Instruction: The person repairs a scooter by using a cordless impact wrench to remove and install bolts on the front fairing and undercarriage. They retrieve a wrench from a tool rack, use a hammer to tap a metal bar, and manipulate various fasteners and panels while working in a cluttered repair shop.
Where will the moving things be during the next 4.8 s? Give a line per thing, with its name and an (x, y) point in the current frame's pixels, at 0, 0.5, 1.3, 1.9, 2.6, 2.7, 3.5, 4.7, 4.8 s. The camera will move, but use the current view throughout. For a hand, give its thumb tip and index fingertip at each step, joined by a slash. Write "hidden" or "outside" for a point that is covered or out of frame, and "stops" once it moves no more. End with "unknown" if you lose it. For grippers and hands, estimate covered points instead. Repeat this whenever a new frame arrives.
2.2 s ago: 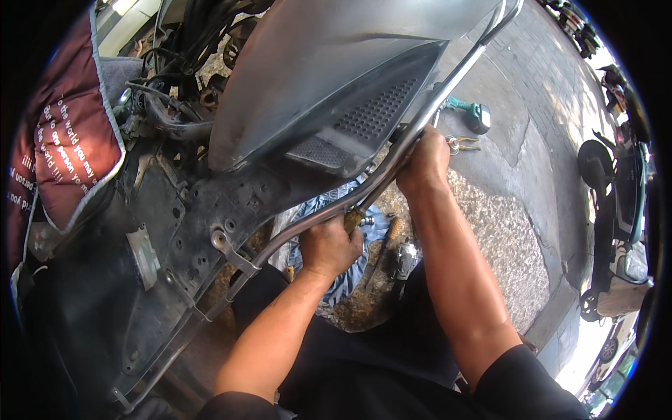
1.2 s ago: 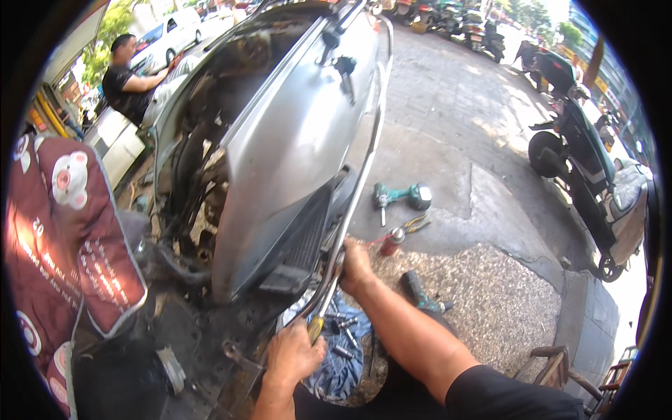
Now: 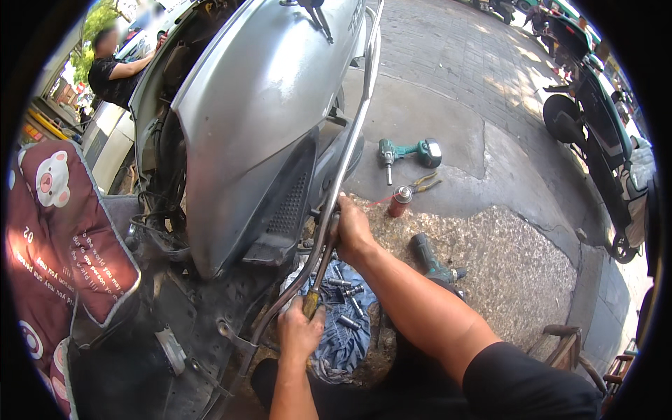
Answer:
ratchet wrench with yellow handle: (321, 268) (316, 270) (318, 274) (313, 279) (315, 280) (314, 282) (477, 316) (436, 328) (436, 328)
grey and olive cordless impact wrench: (398, 312) (398, 312) (398, 312) (398, 312) (398, 312) (398, 312) (398, 312) (393, 259) (383, 247)
left hand: (320, 306)/(309, 303) (308, 307)/(294, 301) (312, 305)/(298, 299) (277, 304)/(296, 284) (300, 233)/(313, 223) (302, 231)/(315, 221) (299, 222)/(314, 204) stops
right hand: (342, 193)/(327, 210) (332, 197)/(317, 213) (321, 212)/(315, 216) (329, 217)/(320, 222) (328, 224)/(319, 230) (327, 226)/(318, 230) (465, 300)/(469, 289) (378, 286)/(373, 269) (367, 277)/(363, 258)

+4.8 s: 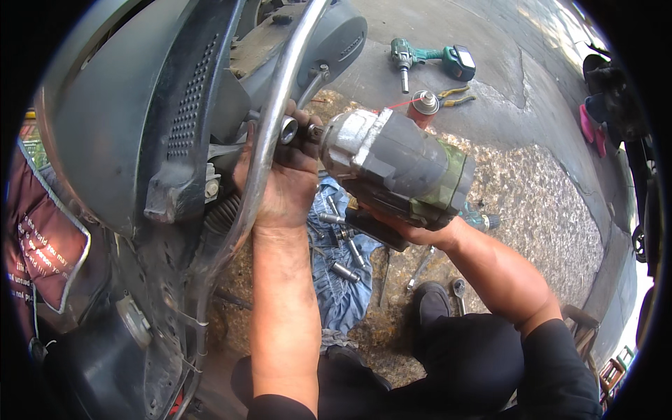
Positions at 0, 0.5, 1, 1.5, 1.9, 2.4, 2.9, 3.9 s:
grey and olive cordless impact wrench: (394, 176) (360, 166) (359, 167) (355, 166) (357, 167) (401, 200) (465, 263) (462, 269)
left hand: (241, 129)/(275, 105) (240, 139)/(286, 97) (245, 139)/(284, 101) (242, 133)/(280, 102) (244, 132)/(282, 101) (241, 134)/(270, 108) (268, 177)/(285, 162) (291, 222)/(296, 221)
right hand: (367, 223)/(361, 192) (340, 209)/(334, 185) (342, 214)/(335, 189) (337, 215)/(327, 181) (336, 211)/(326, 183) (392, 211)/(381, 185) (474, 274)/(475, 250) (470, 302)/(478, 293)

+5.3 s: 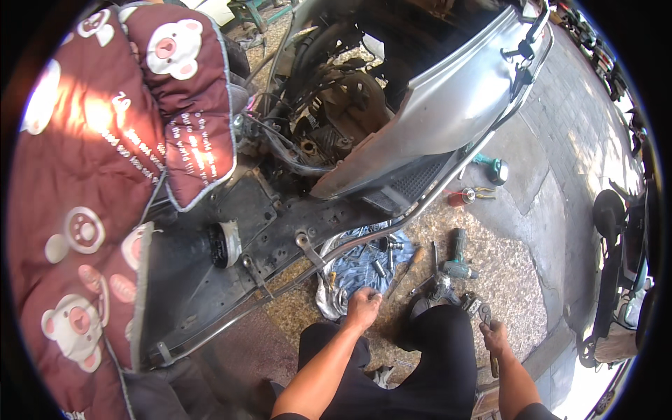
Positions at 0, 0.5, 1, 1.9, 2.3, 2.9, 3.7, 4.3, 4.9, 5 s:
ratchet wrench with yellow handle: (490, 341) (491, 359) (420, 366) hidden hidden outside outside outside outside outside
small metal nut: (372, 296) (282, 403) hidden hidden hidden hidden (329, 359) (296, 337) (338, 395) (334, 394)
left hand: (378, 294)/(378, 297) (290, 402)/(290, 400) outside outside (147, 404)/(149, 401) outside (338, 368)/(336, 369) (306, 343)/(306, 343) (348, 395)/(348, 394) (341, 395)/(340, 393)
right hand: (480, 327)/(484, 333) (470, 340)/(476, 333) (404, 355)/(429, 317) (205, 379)/(217, 362) (194, 412)/(212, 408) outside outside outside outside outside

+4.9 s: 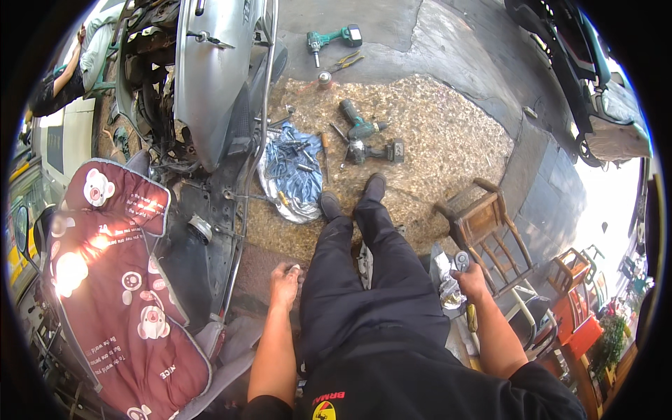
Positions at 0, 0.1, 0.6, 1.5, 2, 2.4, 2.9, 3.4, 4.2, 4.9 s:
ratchet wrench with yellow handle: (467, 292) (466, 294) (456, 299) (526, 243) (544, 196) (533, 148) (522, 94) outside hidden hidden
long steel socket: (317, 60) (317, 60) (317, 60) (317, 60) (317, 60) (313, 67) (322, 62) outside hidden hidden
small metal nut: (291, 269) (290, 270) (271, 277) (316, 158) hidden hidden hidden hidden hidden hidden
left hand: (296, 266)/(298, 265) (294, 268)/(296, 268) (276, 275)/(279, 276) (325, 157)/(324, 159) (330, 77)/(326, 80) (316, 71)/(305, 73) (327, 70)/(322, 73) outside outside outside
right hand: (451, 274)/(455, 269) (450, 277)/(453, 273) (439, 283)/(445, 278) (516, 227)/(519, 227) (529, 179)/(534, 183) (514, 144)/(517, 142) (504, 89)/(507, 87) outside unknown

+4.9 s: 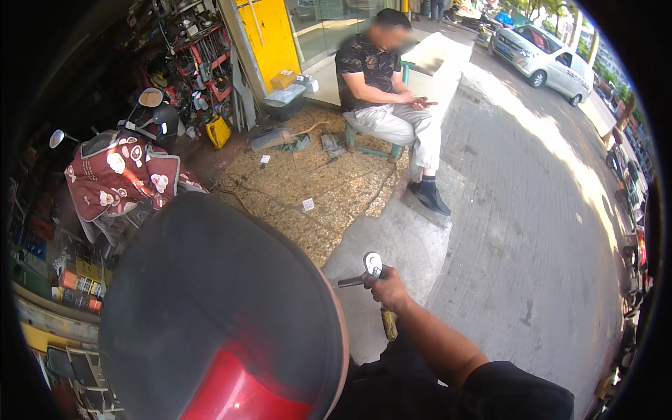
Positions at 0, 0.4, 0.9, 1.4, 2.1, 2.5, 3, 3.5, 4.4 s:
ratchet wrench with yellow handle: (381, 294) (381, 239) (337, 193) (304, 199) (275, 216) stops
long steel socket: (350, 281) (349, 235) (317, 203) (286, 211) (242, 234) hidden hidden hidden hidden
left hand: (286, 362)/(281, 359) (327, 345)/(322, 345) (310, 212)/(318, 209) (276, 213)/(280, 214) (237, 236)/(238, 236) (232, 247)/(226, 254) (226, 240)/(220, 245) stops
right hand: (364, 277)/(366, 280) (358, 228)/(362, 230) (318, 194)/(321, 195) (289, 201)/(293, 201) (251, 236)/(247, 235) (242, 237)/(238, 236) (224, 246)/(219, 243) (216, 249)/(214, 249) (217, 251)/(210, 251)

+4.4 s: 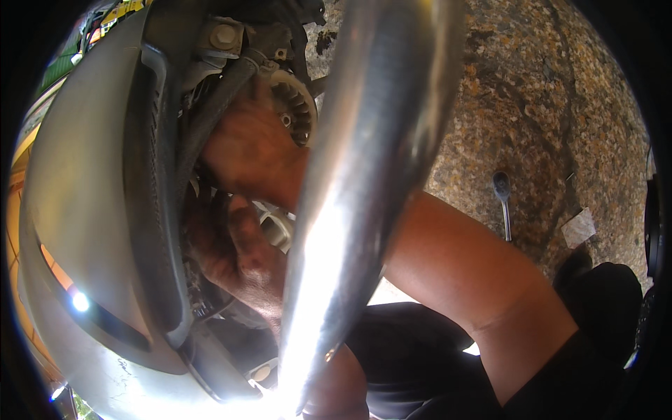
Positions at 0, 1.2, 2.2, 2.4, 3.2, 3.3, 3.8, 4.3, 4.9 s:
ratchet wrench with yellow handle: (506, 218) (506, 218) (510, 265) (595, 370) hidden hidden hidden hidden hidden
left hand: (229, 202)/(216, 183) (333, 198)/(316, 168) (532, 298)/(534, 265) (546, 417)/(561, 380) unknown
right hand: (209, 155)/(192, 135) (383, 125)/(385, 104) (490, 193)/(496, 199) (545, 221)/(556, 216) unknown

